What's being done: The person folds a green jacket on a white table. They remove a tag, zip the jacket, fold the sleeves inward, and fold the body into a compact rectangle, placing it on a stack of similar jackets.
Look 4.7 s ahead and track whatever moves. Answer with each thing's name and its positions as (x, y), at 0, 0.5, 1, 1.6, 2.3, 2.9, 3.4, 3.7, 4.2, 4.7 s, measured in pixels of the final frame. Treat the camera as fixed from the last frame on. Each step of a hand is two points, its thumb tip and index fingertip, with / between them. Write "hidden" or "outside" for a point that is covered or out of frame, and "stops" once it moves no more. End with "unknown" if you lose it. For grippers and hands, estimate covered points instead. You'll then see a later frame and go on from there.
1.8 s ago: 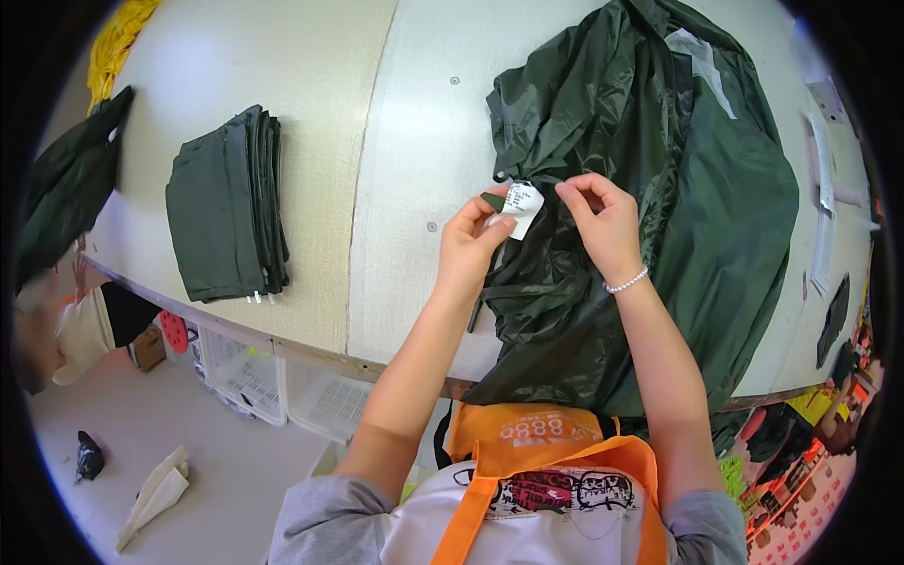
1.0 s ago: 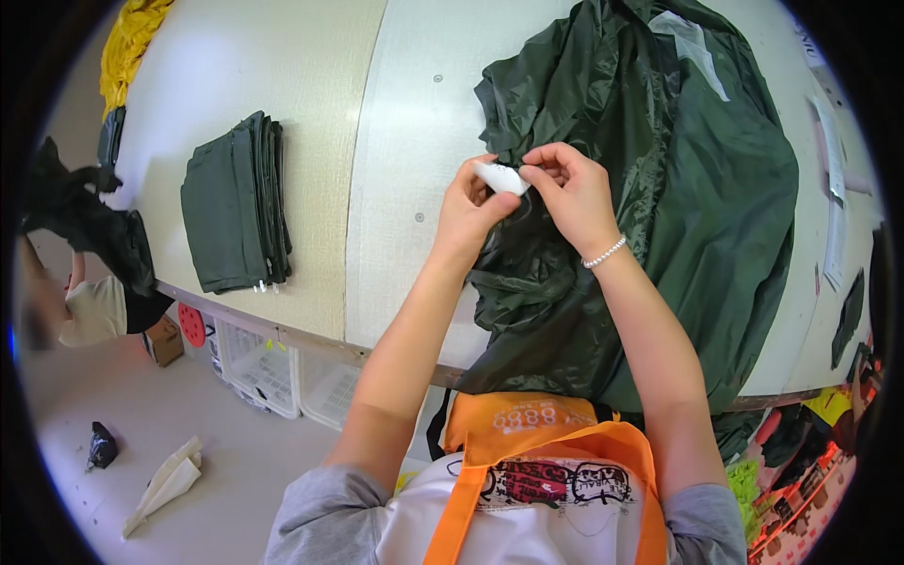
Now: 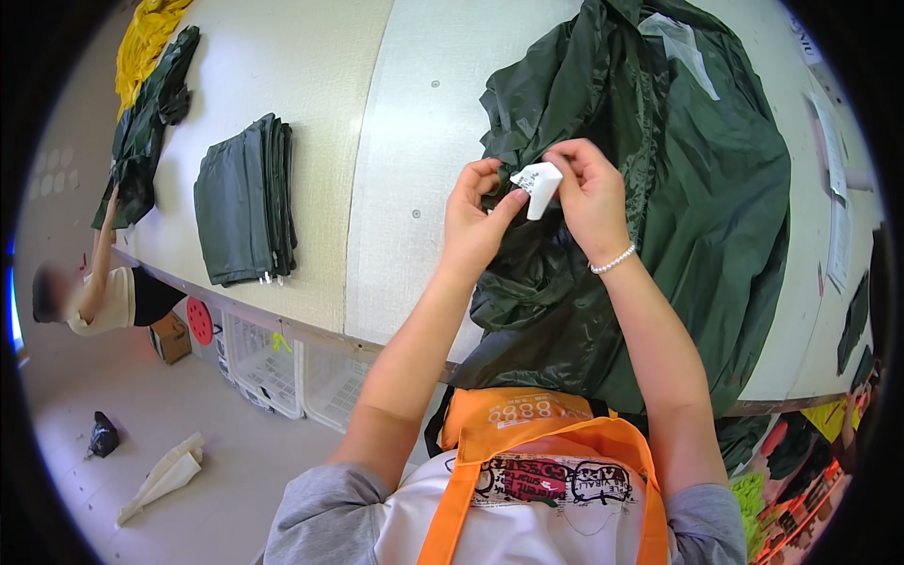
dark green jacket: (631, 205) (631, 211) (634, 222) (633, 228) (638, 216) stops
white tag on green fabric strip: (535, 186) (551, 197) (567, 214) (551, 221) (557, 198) (563, 202) (558, 191) (565, 208) stops
left hand: (525, 198)/(502, 165) (533, 200)/(500, 160) (541, 219)/(541, 191) (518, 206)/(529, 201) (544, 193)/(547, 180) (540, 199)/(543, 189) (540, 196)/(541, 186) (552, 212)/(553, 204) (544, 218)/(543, 208) (553, 215)/(551, 208)
right hand: (551, 157)/(551, 157) (585, 155)/(595, 148) (599, 201)/(602, 194) (572, 219)/(577, 212) (568, 196)/(571, 187) (566, 203)/(571, 196) (576, 192)/(575, 184) (577, 202)/(576, 194) (581, 203)/(583, 195) (576, 214)/(582, 209)

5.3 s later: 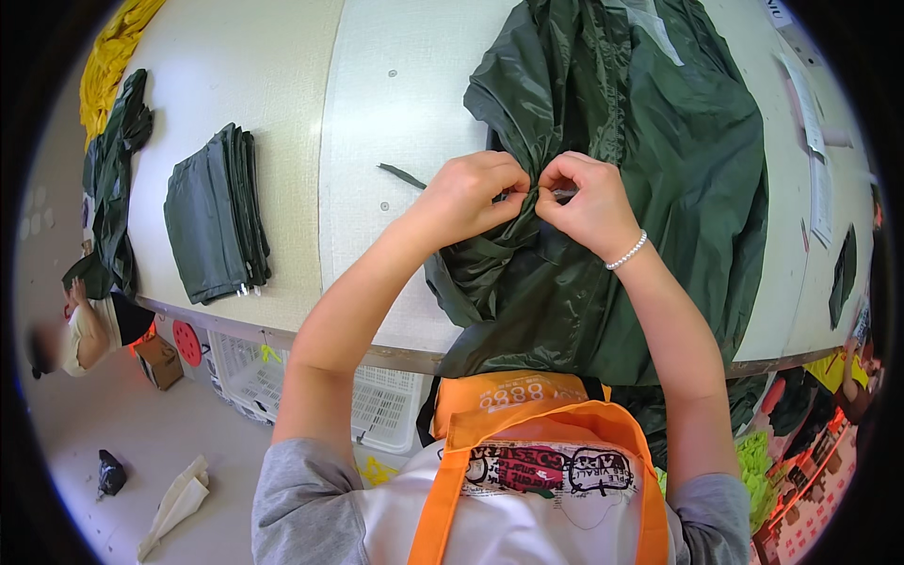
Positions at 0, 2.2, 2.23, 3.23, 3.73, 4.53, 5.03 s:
dark green jacket: (619, 184) (617, 183) (617, 184) (646, 388) stops
white tag on green fabric strip: (537, 194) (530, 176) (531, 177) (626, 221) (608, 451) (584, 488) (665, 466)
left hand: (514, 196)/(518, 187) (451, 142)/(481, 165) (458, 139)/(489, 170) (381, 193)/(343, 172) (531, 388)/(579, 363) (596, 487)/(596, 482) (633, 476)/(643, 447)
right hand: (544, 193)/(546, 186) (551, 178)/(558, 184) (555, 174)/(559, 185) (689, 181)/(658, 192) (619, 484)/(602, 461) (571, 495)/(581, 469) (693, 453)/(672, 455)

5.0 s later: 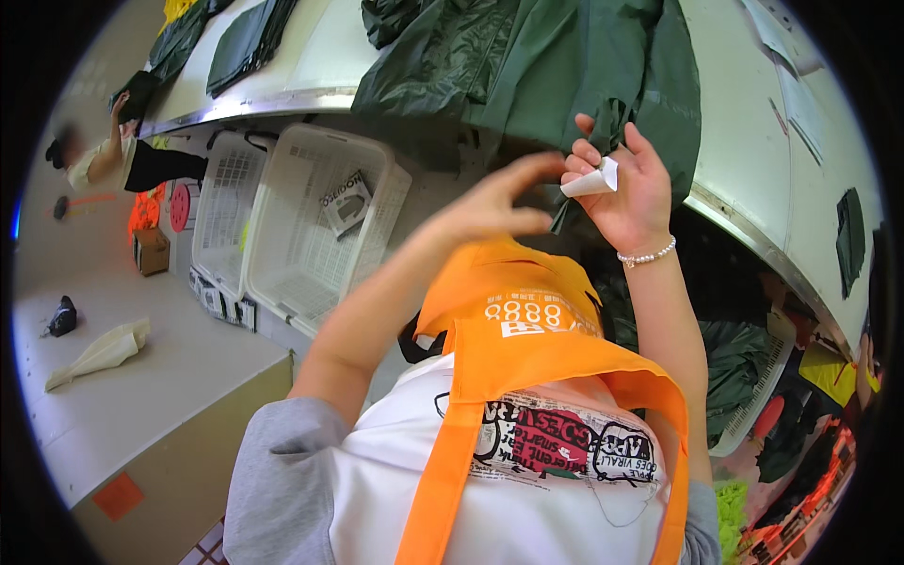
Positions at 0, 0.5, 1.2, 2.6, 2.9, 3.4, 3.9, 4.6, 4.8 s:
dark green jacket: (544, 49) (544, 49) (544, 49) (544, 49) (544, 49) (550, 13) outside outside (502, 3)
white tag on green fabric strip: (593, 172) (515, 214) (490, 275) hidden hidden hidden hidden hidden hidden
left hand: (547, 216)/(558, 169) (512, 218)/(520, 233) (479, 267)/(486, 262) (491, 157)/(481, 155) (528, 183)/(528, 170) (455, 100)/(426, 70) (472, 98)/(454, 63) (460, 81)/(456, 77) (459, 85)/(457, 85)
right hand: (627, 129)/(586, 122) (511, 245)/(509, 217) (510, 293)/(510, 290) (506, 192)/(520, 205) (691, 126)/(680, 131) (692, 168)/(699, 175) (800, 169)/(810, 185) (471, 72)/(479, 82) (471, 78)/(479, 87)

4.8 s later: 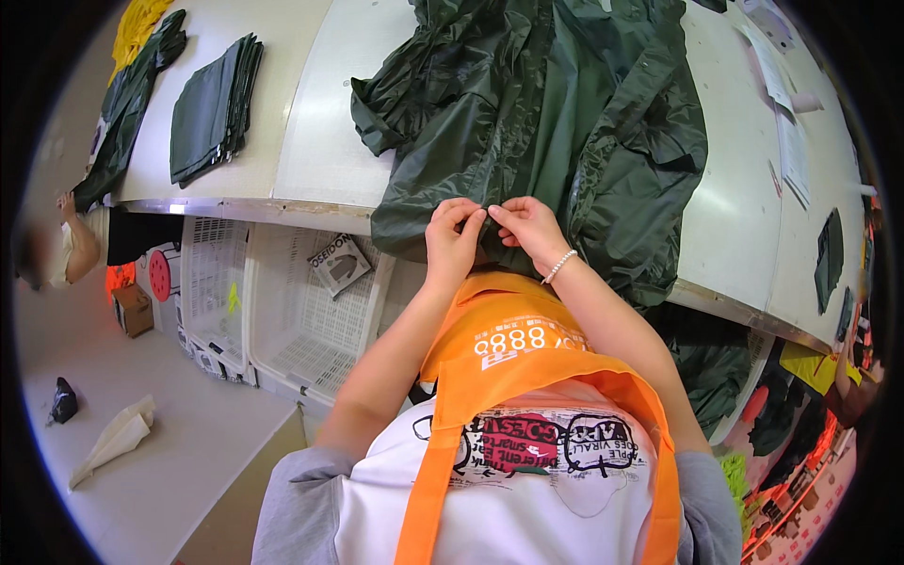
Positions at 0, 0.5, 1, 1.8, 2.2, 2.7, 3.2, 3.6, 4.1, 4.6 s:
dark green jacket: (537, 120) (540, 125) (551, 132) (562, 147) (559, 159) (558, 157) (560, 152) (578, 146) (561, 148) (565, 153)
left hand: (482, 216)/(478, 213) (499, 215)/(512, 223) (509, 220)/(508, 221) (561, 223)/(565, 229) (553, 204)/(553, 235) (568, 230)/(548, 249) (560, 238)/(546, 265) (544, 229)/(542, 252) (565, 245)/(551, 249) (571, 244)/(562, 254)
right hand: (493, 205)/(501, 211) (520, 216)/(530, 217) (618, 249)/(627, 252) (561, 250)/(570, 252) (576, 273)/(575, 280) (621, 248)/(636, 240) (658, 216)/(652, 227) (719, 234)/(720, 248) (585, 217)/(580, 231) (589, 218)/(587, 231)

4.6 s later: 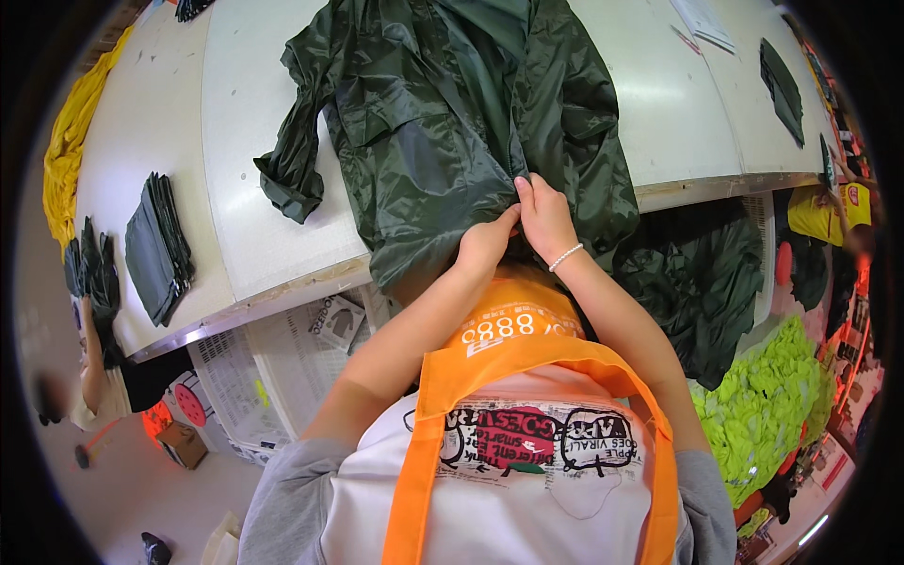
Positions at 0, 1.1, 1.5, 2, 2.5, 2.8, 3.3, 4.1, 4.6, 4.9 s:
dark green jacket: (473, 127) (479, 133) (476, 131) (475, 141) (476, 144) (475, 146) (470, 117) (454, 126) (456, 112) (453, 98)
left hand: (518, 212)/(516, 225) (524, 205)/(523, 210) (508, 205)/(511, 207) (494, 231)/(501, 241) (500, 234)/(502, 246) (501, 239)/(506, 246) (501, 255)/(506, 258) (395, 286)/(402, 309) (291, 151)/(282, 155) (275, 165)/(273, 171)
right hand: (519, 180)/(525, 192) (532, 242)/(542, 239) (544, 251)/(543, 252) (518, 249)/(520, 253) (519, 252)/(521, 255) (520, 250)/(521, 253) (520, 244)/(520, 236) (603, 108)/(602, 110) (643, 87)/(647, 95) (715, 49)/(724, 55)

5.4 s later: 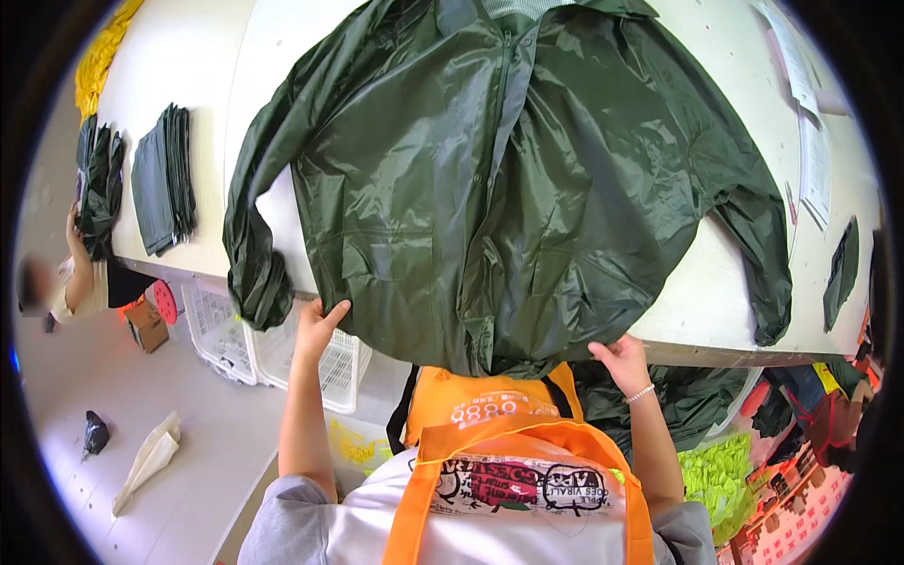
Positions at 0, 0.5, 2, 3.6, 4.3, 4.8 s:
dark green jacket: (494, 177) (506, 189) (547, 183) (550, 137) stops
left hand: (341, 299)/(345, 301) (312, 307)/(316, 289) (401, 224)/(377, 227) (538, 121)/(527, 78) (542, 20)/(521, 25) (550, 14)/(549, 27)
right hand: (594, 346)/(596, 338) (671, 341)/(665, 321) (667, 166)/(667, 155) (566, 102)/(570, 99) (555, 28)/(560, 23) (552, 29)/(552, 26)

